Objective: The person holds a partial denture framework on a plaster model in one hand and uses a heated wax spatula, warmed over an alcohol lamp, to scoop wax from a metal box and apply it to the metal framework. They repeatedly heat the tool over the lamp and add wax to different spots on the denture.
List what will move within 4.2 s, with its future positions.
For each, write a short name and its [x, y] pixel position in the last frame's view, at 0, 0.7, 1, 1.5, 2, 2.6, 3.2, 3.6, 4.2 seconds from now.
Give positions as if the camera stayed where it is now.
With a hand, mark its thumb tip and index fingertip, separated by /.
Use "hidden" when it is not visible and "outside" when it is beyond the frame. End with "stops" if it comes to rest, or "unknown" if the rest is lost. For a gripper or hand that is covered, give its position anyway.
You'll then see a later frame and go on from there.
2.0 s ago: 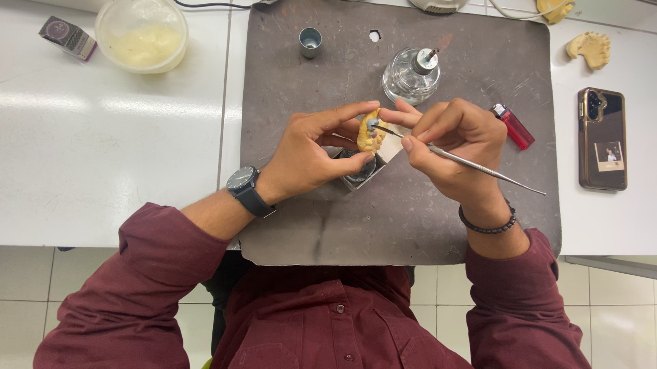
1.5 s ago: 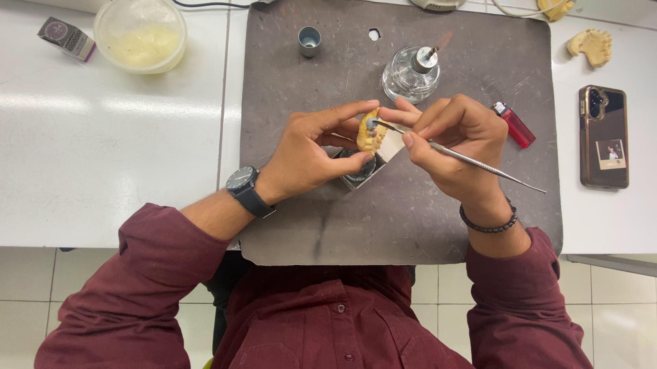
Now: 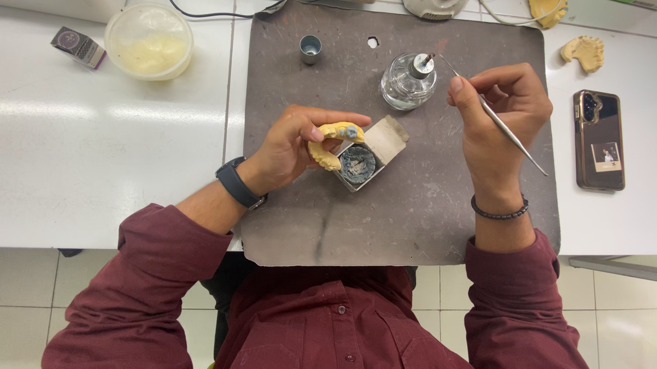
yellow plaster dental model with blue wax: [328, 139] [347, 115] [342, 129] [341, 121] [320, 88] [326, 93] [369, 131] stops
metal wax spatula: [495, 117] [473, 106] [473, 105] [473, 104] [431, 165] [428, 168] [446, 154] [439, 159] [438, 161]
left hand: [313, 135]/[364, 125] [349, 134]/[360, 83] [338, 148]/[366, 108] [331, 140]/[360, 102] [313, 100]/[316, 53] [322, 108]/[322, 58] [369, 151]/[353, 108] [369, 150]/[349, 110] [370, 150]/[349, 111]
right hand: [458, 78]/[473, 89] [453, 83]/[459, 81] [455, 81]/[461, 74] [455, 81]/[461, 79] [389, 165]/[405, 163] [388, 163]/[403, 163] [399, 135]/[413, 136] [389, 136]/[406, 140] [386, 137]/[402, 141]

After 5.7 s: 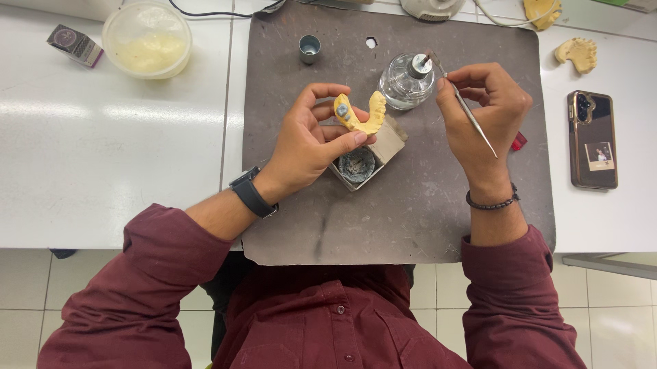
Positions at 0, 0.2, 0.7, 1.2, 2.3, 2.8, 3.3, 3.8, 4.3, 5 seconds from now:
yellow plaster dental model with blue wax: [360, 119] [360, 119] [360, 118] [358, 116] [323, 85] [350, 111] [367, 154] [367, 155] [367, 154] [361, 131]
metal wax spatula: [465, 107] [465, 107] [463, 106] [464, 106] [412, 169] [472, 138] [457, 147] [457, 148] [457, 148] [471, 128]
left hand: [358, 134]/[348, 93] [356, 135]/[346, 93] [357, 136]/[347, 92] [357, 135]/[346, 92] [325, 98]/[307, 53] [344, 124]/[343, 72] [356, 166]/[382, 115] [354, 165]/[379, 114] [353, 165]/[383, 116] [340, 136]/[356, 94]
right hand: [444, 79]/[451, 80] [441, 80]/[449, 81] [441, 80]/[450, 81] [439, 79]/[448, 82] [376, 165]/[387, 160] [418, 124]/[433, 121] [404, 132]/[423, 135] [400, 130]/[418, 136] [400, 130]/[419, 135] [455, 112]/[431, 108]

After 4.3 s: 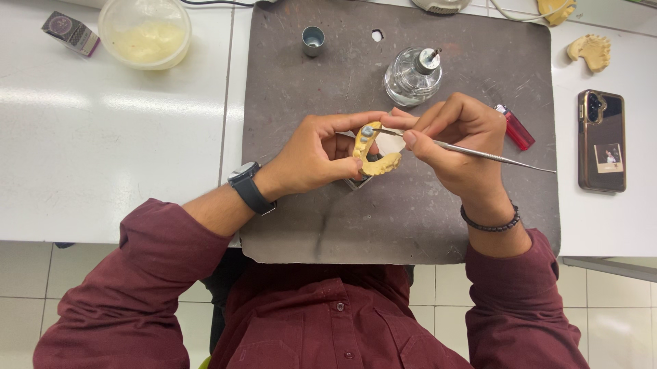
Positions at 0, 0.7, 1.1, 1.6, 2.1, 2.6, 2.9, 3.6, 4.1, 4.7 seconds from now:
yellow plaster dental model with blue wax: [372, 154] [366, 130] [371, 119] [392, 132] [393, 142] [392, 143] [383, 130] [371, 108] [381, 140] [384, 143]
metal wax spatula: [465, 151] [480, 131] [447, 130] [457, 126] [462, 131] [455, 131] [477, 124] [503, 107] [497, 114] [497, 116]
left hand: [357, 165]/[389, 116] [345, 135]/[362, 92] [362, 139]/[349, 91] [356, 145]/[365, 133] [363, 170]/[366, 155] [367, 173]/[386, 105] [359, 163]/[367, 99] [349, 143]/[353, 79] [352, 172]/[357, 110] [352, 175]/[362, 110]
right hand: [407, 131]/[427, 136] [464, 114]/[439, 108] [394, 119]/[412, 100] [408, 117]/[425, 96] [403, 124]/[423, 98] [400, 124]/[421, 100] [436, 95]/[442, 88] [520, 68]/[471, 77] [507, 73]/[465, 83] [506, 75]/[465, 88]

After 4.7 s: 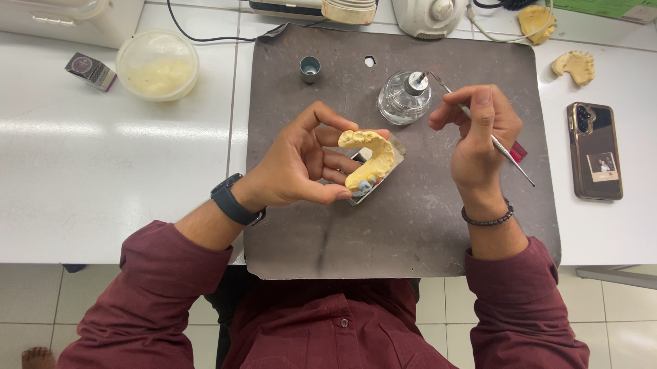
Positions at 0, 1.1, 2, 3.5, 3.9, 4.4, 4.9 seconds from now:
yellow plaster dental model with blue wax: [373, 160] [336, 98] [340, 94] [347, 85] [444, 33] [420, 12] [428, 28]
metal wax spatula: [483, 129] [482, 128] [569, 78] [468, 82] [468, 80] [468, 80] [477, 76]
left hand: [344, 191]/[351, 130] [325, 126]/[316, 74] [345, 119]/[329, 69] [352, 122]/[335, 61] [419, 101]/[411, 5] [403, 84]/outside [408, 105]/outside
right hand: [486, 91]/[450, 104] [474, 90]/[454, 97] [576, 34]/[543, 47] [445, 46]/[442, 57] [449, 51]/[444, 60] [446, 49]/[442, 58] [460, 43]/[448, 55]

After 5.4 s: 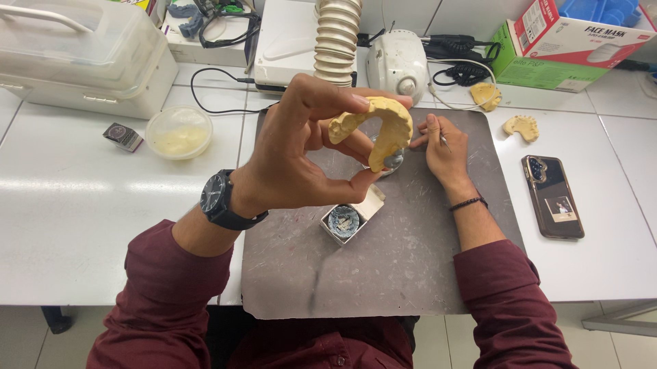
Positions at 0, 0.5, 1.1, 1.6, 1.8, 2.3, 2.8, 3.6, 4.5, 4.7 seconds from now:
yellow plaster dental model with blue wax: [378, 123] [332, 128] [312, 148] [312, 151] [312, 151] [312, 152] [311, 153] [309, 150] [313, 150] [323, 159]
metal wax spatula: [440, 135] [453, 132] [453, 141] [445, 164] [433, 168] [434, 166] [432, 167] [397, 213] [417, 187] [412, 182]
left hand: [377, 172]/[356, 105] [343, 153]/[326, 106] [323, 171]/[315, 127] [322, 173]/[314, 132] [322, 174]/[312, 132] [321, 174]/[313, 133] [320, 174]/[313, 134] [321, 172]/[310, 132] [324, 173]/[317, 131] [334, 185]/[327, 140]
right hand: [426, 108]/[416, 123] [452, 100]/[423, 116] [430, 120]/[429, 128] [428, 152]/[430, 153] [415, 152]/[425, 155] [415, 150]/[426, 154] [415, 152]/[424, 154] [362, 212]/[374, 213] [385, 175]/[393, 174] [374, 172]/[386, 170]

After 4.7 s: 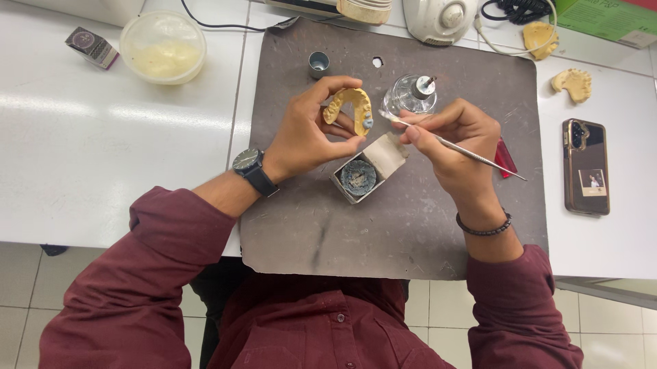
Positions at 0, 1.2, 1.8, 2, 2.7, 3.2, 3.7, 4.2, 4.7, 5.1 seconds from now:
yellow plaster dental model with blue wax: [351, 107] [354, 113] [354, 113] [353, 113] [344, 108] [335, 110] [331, 107] stops
metal wax spatula: [454, 147] [442, 160] [441, 159] [456, 157] [494, 119] [487, 120] [480, 126] [472, 128] [471, 129] [473, 133]
left hand: [360, 138]/[359, 83] [366, 142]/[359, 91] [366, 143]/[359, 91] [367, 142]/[357, 91] [362, 135]/[344, 90] [359, 128]/[327, 94] [355, 128]/[325, 88] stops
right hand: [410, 129]/[425, 128] [404, 130]/[418, 141] [404, 130]/[418, 139] [416, 123]/[432, 133] [471, 89]/[484, 90] [465, 91]/[479, 92] [457, 94]/[472, 103] [450, 96]/[463, 105] [446, 98]/[461, 106] [442, 100]/[459, 105]

